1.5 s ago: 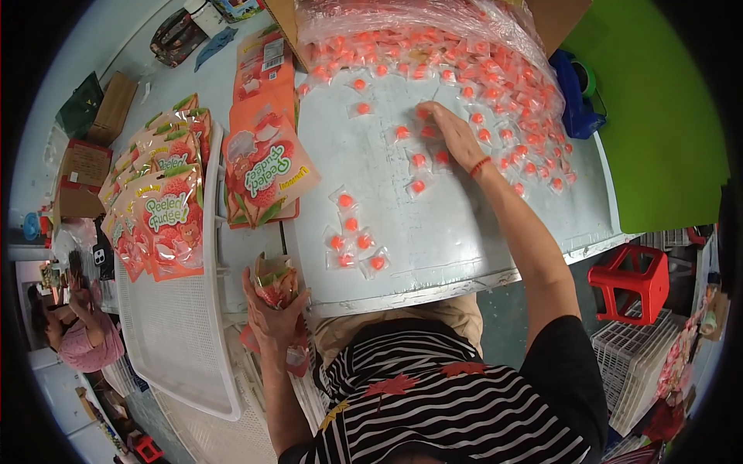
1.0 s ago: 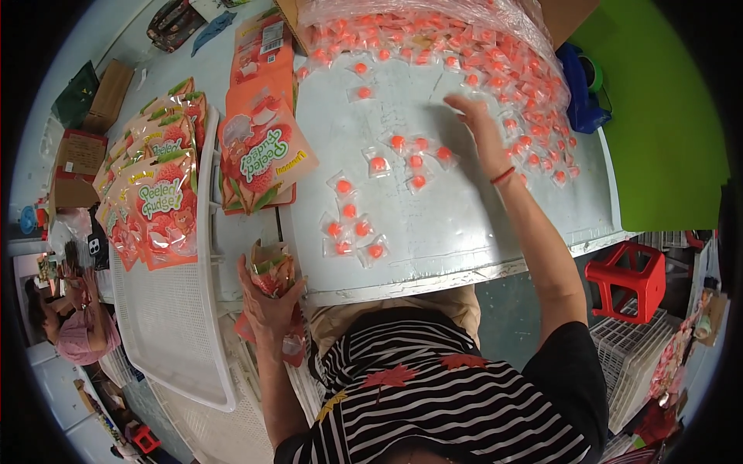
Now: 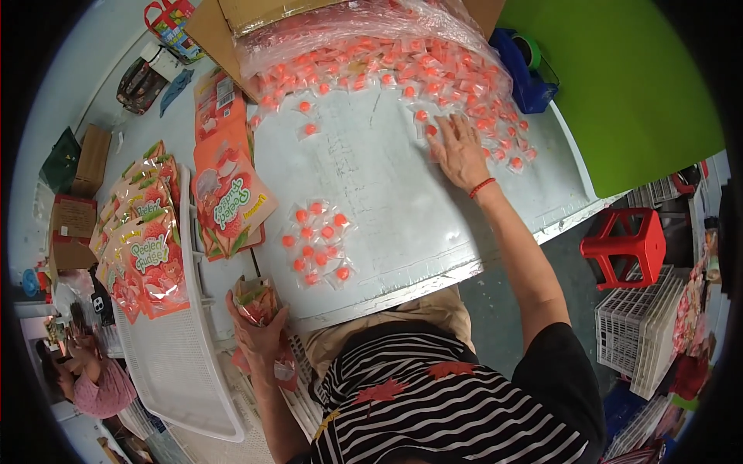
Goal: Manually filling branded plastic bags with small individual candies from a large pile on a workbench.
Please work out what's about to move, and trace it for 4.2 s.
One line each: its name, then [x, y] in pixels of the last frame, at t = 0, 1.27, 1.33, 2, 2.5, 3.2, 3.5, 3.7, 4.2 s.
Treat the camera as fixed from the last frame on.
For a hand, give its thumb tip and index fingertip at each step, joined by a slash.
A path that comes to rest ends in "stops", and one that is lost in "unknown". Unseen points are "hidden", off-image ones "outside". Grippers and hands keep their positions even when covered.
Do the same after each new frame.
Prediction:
orange Peeled Fudge pouch: [260, 322] [262, 319] [262, 319] [269, 313] [283, 284] [290, 258] [294, 258] [293, 258] [288, 258]
bunch of wrapped red candies: [455, 144] [421, 164] [421, 164] [403, 167] [383, 167] [372, 157] [319, 178] [322, 204] [315, 221]
left hand: [283, 311]/[229, 289] [286, 310]/[230, 284] [287, 310]/[231, 286] [304, 306]/[240, 275] [329, 288]/[268, 247] [337, 253]/[273, 212] [339, 252]/[273, 212] [338, 248]/[274, 212] [334, 247]/[271, 216]
right hand: [429, 141]/[435, 119] [396, 113]/[391, 100] [389, 110]/[384, 98] [387, 194]/[384, 164] [364, 179]/[367, 158] [349, 142]/[352, 152] [307, 158]/[300, 167] [299, 201]/[304, 201] [310, 209]/[312, 213]

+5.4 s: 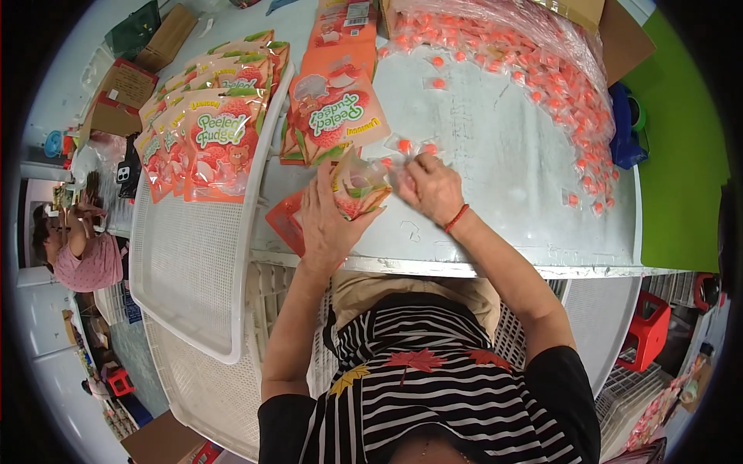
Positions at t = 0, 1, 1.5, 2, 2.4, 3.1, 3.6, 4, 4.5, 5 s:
orange Peeled Fudge pouch: [334, 203] [362, 187] [370, 188] [365, 186] [292, 202] [308, 201] [323, 200] [361, 183] [360, 182] [353, 181]
bunch of wrapped red candies: [409, 168] [421, 152] hidden hidden hidden hidden hidden hidden hidden hidden
bunch of wrapped red candies: hidden hidden hidden hidden [406, 169] [381, 175] [388, 171] [409, 91] [396, 161] hidden
left hand: [378, 209]/[328, 158] [409, 192]/[366, 142] [418, 199]/[379, 142] [411, 194]/[358, 141] [339, 203]/[266, 173] unknown
right hand: [403, 180]/[407, 168] [409, 144]/[417, 143] [393, 108]/[407, 126] [394, 159]/[397, 146] [436, 166]/[455, 127] [357, 201]/[372, 160] [381, 174]/[383, 166] [420, 75]/[414, 86] [388, 146]/[396, 136] [373, 170]/[380, 152]

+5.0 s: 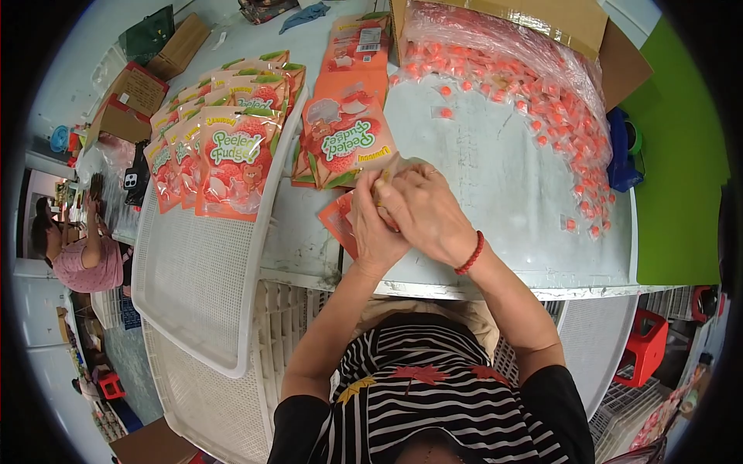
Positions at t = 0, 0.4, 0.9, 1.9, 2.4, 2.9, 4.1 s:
orange Peeled Fudge pouch: [366, 209] [399, 207] [395, 246] [416, 249] [412, 254] [435, 244] [325, 175]
left hand: [421, 213]/[372, 170] [393, 209]/[326, 149] [393, 198]/[404, 205] [376, 226]/[381, 214] [400, 248]/[397, 239] [421, 241]/[417, 237] [315, 250]/[265, 202]
right hand: [386, 199]/[392, 182] [412, 198]/[418, 184] [431, 278]/[456, 251] [453, 237]/[466, 223] [462, 243]/[463, 228] [457, 233]/[469, 225] [401, 153]/[402, 150]

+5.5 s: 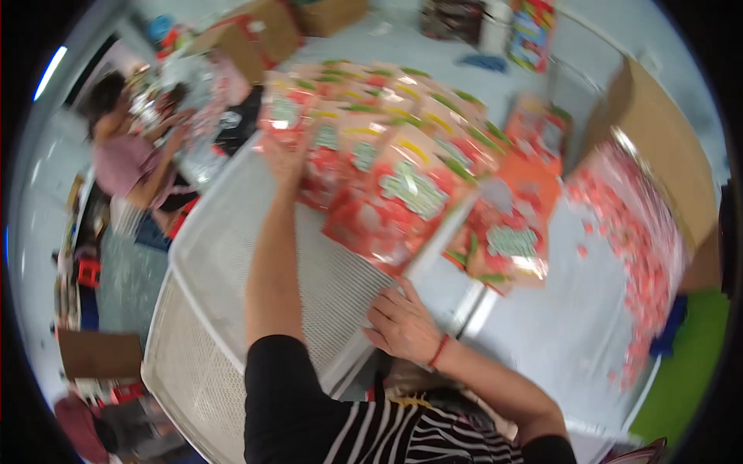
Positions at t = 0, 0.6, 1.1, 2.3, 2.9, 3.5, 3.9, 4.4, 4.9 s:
orange Peeled Fudge pouch: [286, 113] [280, 146] stops
orange Peeled Fudge pouch: [513, 235] [513, 235] [510, 220] [540, 287] [547, 321] [528, 367] [525, 357] [500, 361] [468, 352]
bunch of wrapped red candies: hidden [627, 370] [627, 370] [627, 370] [627, 370] [627, 370] [634, 371] [598, 341] [527, 322]
left hand: [311, 133]/[272, 128] [388, 160]/[366, 127] [490, 265]/[500, 258] [538, 322]/[552, 310] [555, 360]/[572, 348] [517, 409]/[567, 356] [518, 376]/[554, 329] [497, 379]/[518, 325] [471, 361]/[483, 307]
right hand: [372, 327]/[377, 315] [425, 358]/[426, 342] [482, 380]/[486, 374] [549, 331]/[553, 331] [564, 338]/[558, 333] [542, 355]/[531, 349] [617, 351]/[628, 341] [575, 329]/[591, 318] [619, 353]/[614, 339]

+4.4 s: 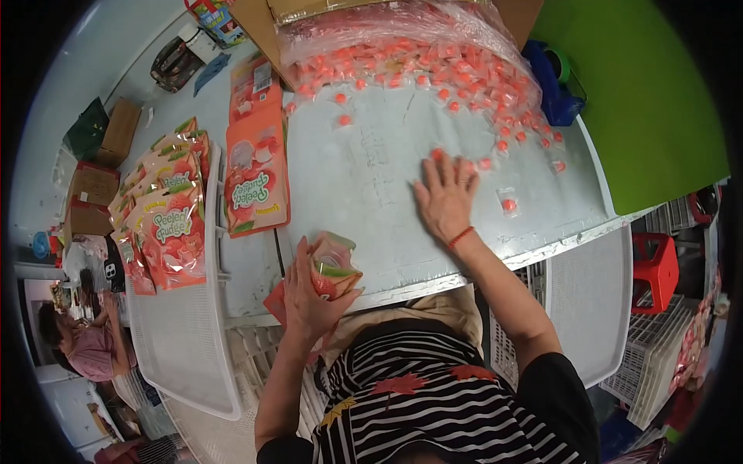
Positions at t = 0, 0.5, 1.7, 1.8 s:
orange Peeled Fudge pouch: [319, 278] [289, 292] [274, 286] [275, 284]
bunch of wrapped red candies: [455, 171] [343, 224] stops
left hand: [353, 291]/[301, 240] [317, 294]/[261, 253] [303, 293]/[243, 257] [303, 292]/[243, 255]
right hand: [419, 183]/[428, 159] [503, 159]/[486, 153] [486, 119]/[497, 101] [484, 125]/[494, 106]

